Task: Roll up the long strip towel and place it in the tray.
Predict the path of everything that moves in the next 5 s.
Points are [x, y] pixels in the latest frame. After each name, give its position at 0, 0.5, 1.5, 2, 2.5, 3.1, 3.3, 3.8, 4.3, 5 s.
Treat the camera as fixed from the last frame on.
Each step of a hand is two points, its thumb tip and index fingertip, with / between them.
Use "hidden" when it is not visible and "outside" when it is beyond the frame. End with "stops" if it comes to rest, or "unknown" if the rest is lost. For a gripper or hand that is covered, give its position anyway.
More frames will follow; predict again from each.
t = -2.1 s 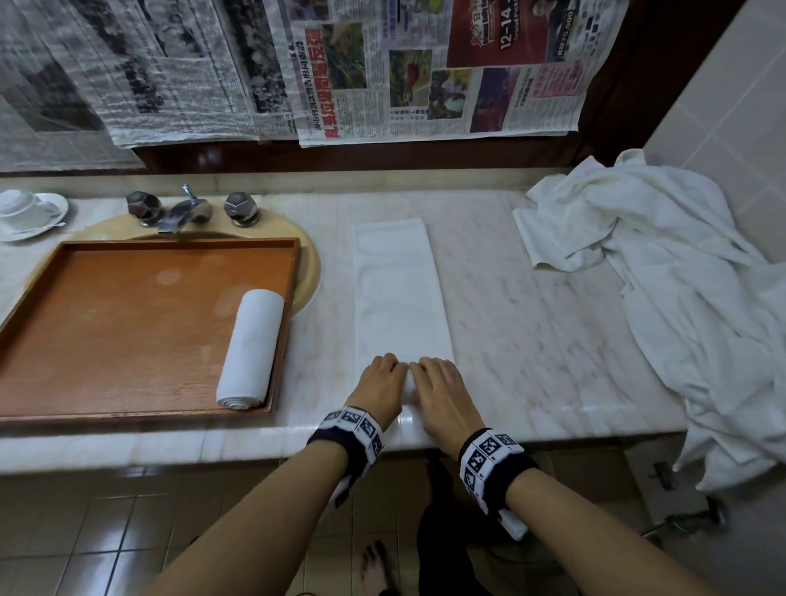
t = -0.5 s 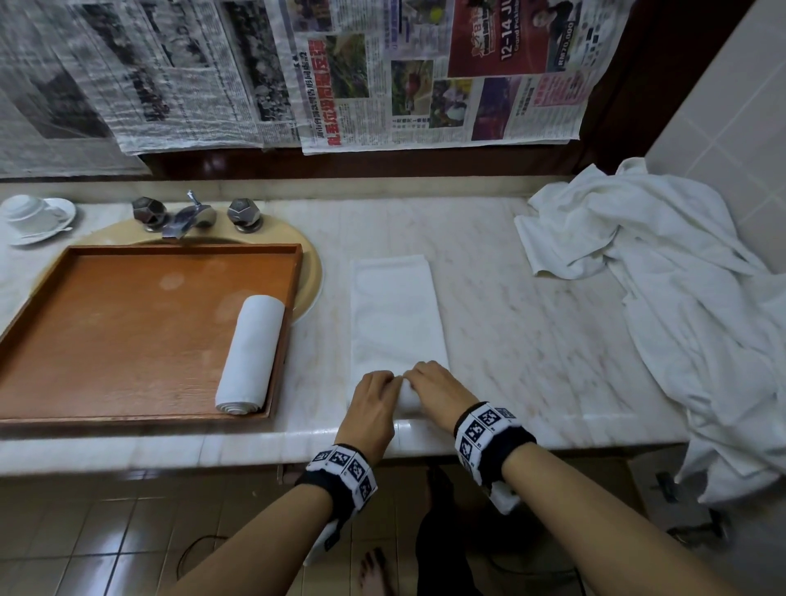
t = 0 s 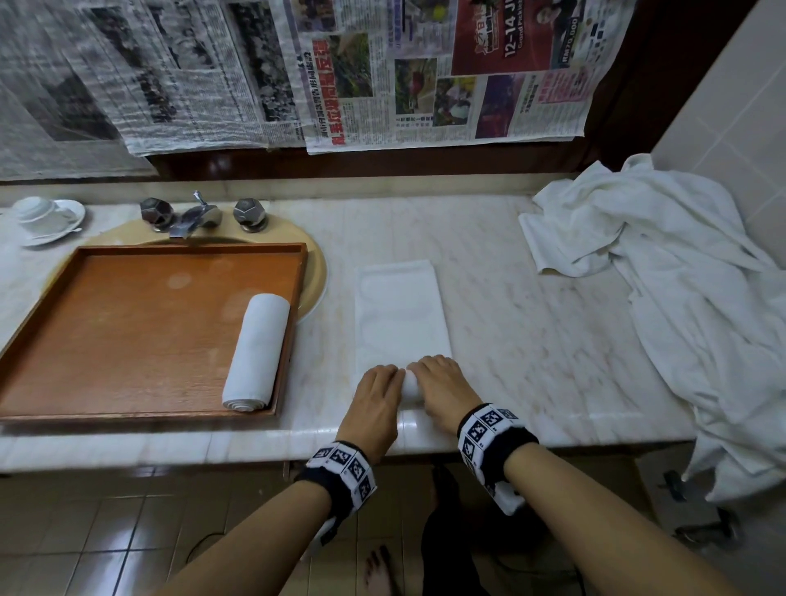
white hand towel: [403, 337] [403, 338] [404, 348] [401, 356] [402, 357] [404, 344] [404, 335] [403, 324] [213, 309] [221, 352]
left hand: [381, 412]/[399, 379] [383, 399]/[399, 366] [390, 387]/[404, 358] [385, 394]/[398, 370] [383, 394]/[397, 373] [392, 380]/[394, 327] [398, 369]/[393, 317] [393, 343]/[393, 312] [243, 312]/[215, 314] [231, 323]/[224, 365]
right hand: [427, 386]/[406, 367] [424, 382]/[413, 372] [427, 392]/[412, 364] [425, 396]/[417, 374] [420, 370]/[413, 355] [427, 372]/[408, 323] [419, 365]/[411, 316] [402, 344]/[408, 313] [273, 322]/[303, 285] [235, 355]/[280, 336]

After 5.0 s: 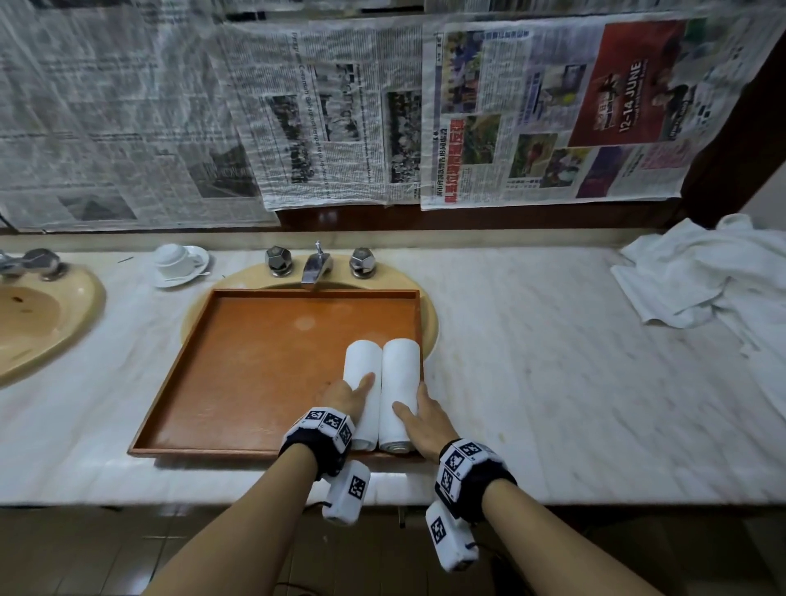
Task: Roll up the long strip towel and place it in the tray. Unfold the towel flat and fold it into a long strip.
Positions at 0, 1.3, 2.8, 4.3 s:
white hand towel: [362, 393] hidden hidden [397, 379]
white hand towel: hidden hidden [723, 62] [708, 208]
left hand: [377, 366]/[360, 406] outside outside outside
right hand: [391, 397]/[411, 379] outside outside outside

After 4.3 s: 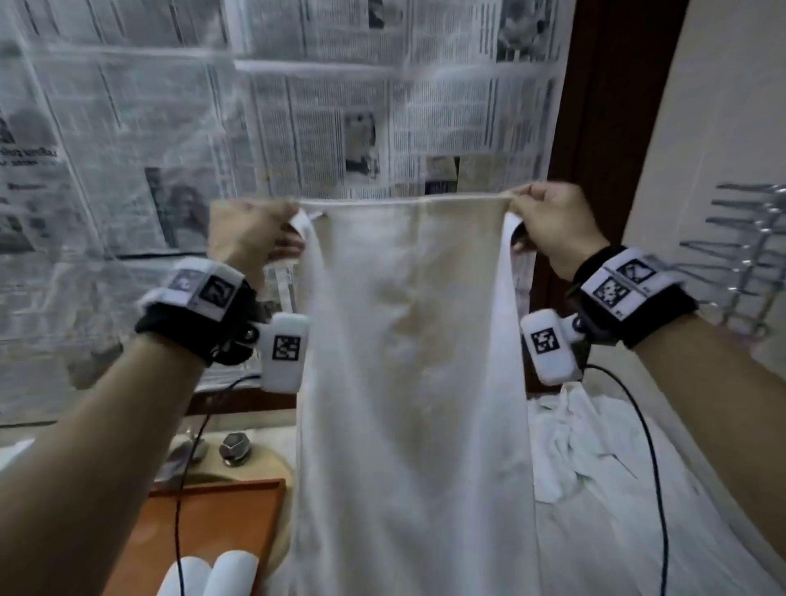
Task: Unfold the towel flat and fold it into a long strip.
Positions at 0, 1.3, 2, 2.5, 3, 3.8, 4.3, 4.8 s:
white hand towel: [415, 424] [416, 582] [419, 592] [422, 593] outside [418, 583] stops
left hand: [290, 196]/[290, 210] outside/[373, 563] outside outside outside outside/[340, 579] [351, 542]/[326, 529] [396, 552]/[388, 526]
right hand: [521, 194]/[504, 197] outside/[456, 565] outside outside outside outside/[480, 564] [468, 540]/[490, 517] [436, 562]/[438, 525]

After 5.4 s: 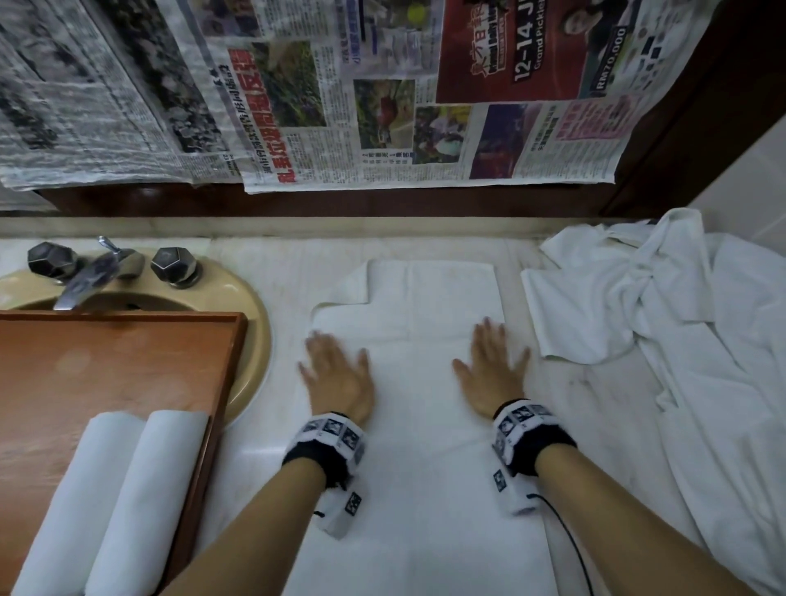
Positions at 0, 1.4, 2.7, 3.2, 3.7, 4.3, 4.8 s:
white hand towel: [415, 436] [408, 404] [411, 425] [411, 447] [410, 455] [410, 444] [408, 420]
left hand: [357, 355]/[328, 337] [390, 293]/[390, 276] [409, 427]/[402, 388] [373, 498]/[369, 443] [348, 541]/[337, 485] [390, 429]/[380, 393] [372, 330]/[365, 309]
right hand: [460, 362]/[479, 329] [415, 306]/[413, 279] [414, 453]/[418, 405] [435, 489]/[439, 441] [451, 559]/[453, 502] [405, 436]/[410, 395] [417, 334]/[415, 306]

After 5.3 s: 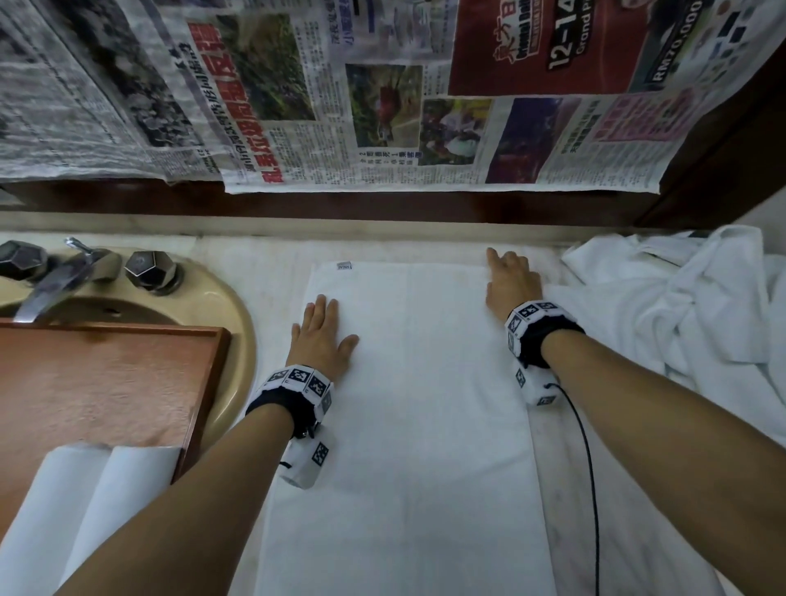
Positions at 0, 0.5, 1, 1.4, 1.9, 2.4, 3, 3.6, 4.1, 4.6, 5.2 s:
white hand towel: [405, 442] [408, 457] [390, 474] [359, 449] [350, 441] [352, 437] [346, 431] [342, 473] [339, 476] [334, 500] [331, 519]
left hand: [351, 334]/[330, 300] [362, 325]/[344, 309] [429, 366]/[414, 384] [339, 331]/[319, 360] [300, 339]/[300, 362] [287, 342]/[292, 358] [298, 344]/[297, 369] [293, 347]/[281, 363] [352, 500]/[381, 490] [343, 578]/[371, 574] outside
right hand: [494, 285]/[491, 257] [453, 270]/[443, 258] [412, 259]/[404, 264] [356, 251]/[367, 260] [341, 274]/[333, 267] [334, 266]/[335, 258] [328, 311]/[324, 272] [388, 388]/[403, 343] [387, 471]/[385, 420] [386, 502]/[380, 452] [376, 568]/[380, 476]

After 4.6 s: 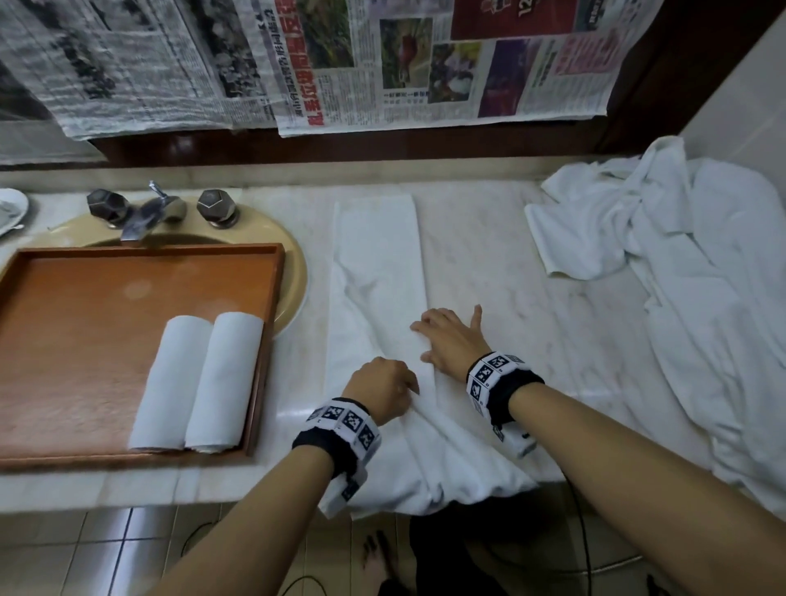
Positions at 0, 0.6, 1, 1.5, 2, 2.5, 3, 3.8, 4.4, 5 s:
white hand towel: [383, 351] [383, 362] [382, 370] [381, 377] [379, 369] [378, 367] [379, 374] [377, 361] [381, 352] [384, 348]
left hand: [397, 394]/[417, 394] [361, 441]/[379, 444] [363, 472]/[384, 481] [345, 485]/[342, 496] [338, 476]/[320, 451] [328, 463]/[327, 470] [330, 459]/[326, 468] [330, 440]/[326, 457] [380, 367]/[361, 336] [384, 288]/[373, 269]
right hand: [421, 355]/[413, 324] [419, 399]/[415, 339] [420, 397]/[417, 359] [424, 451]/[422, 362] [421, 442]/[440, 379] [425, 442]/[442, 447] [348, 431]/[323, 427] [334, 383]/[324, 391] [394, 355]/[401, 320] [402, 302]/[406, 272]

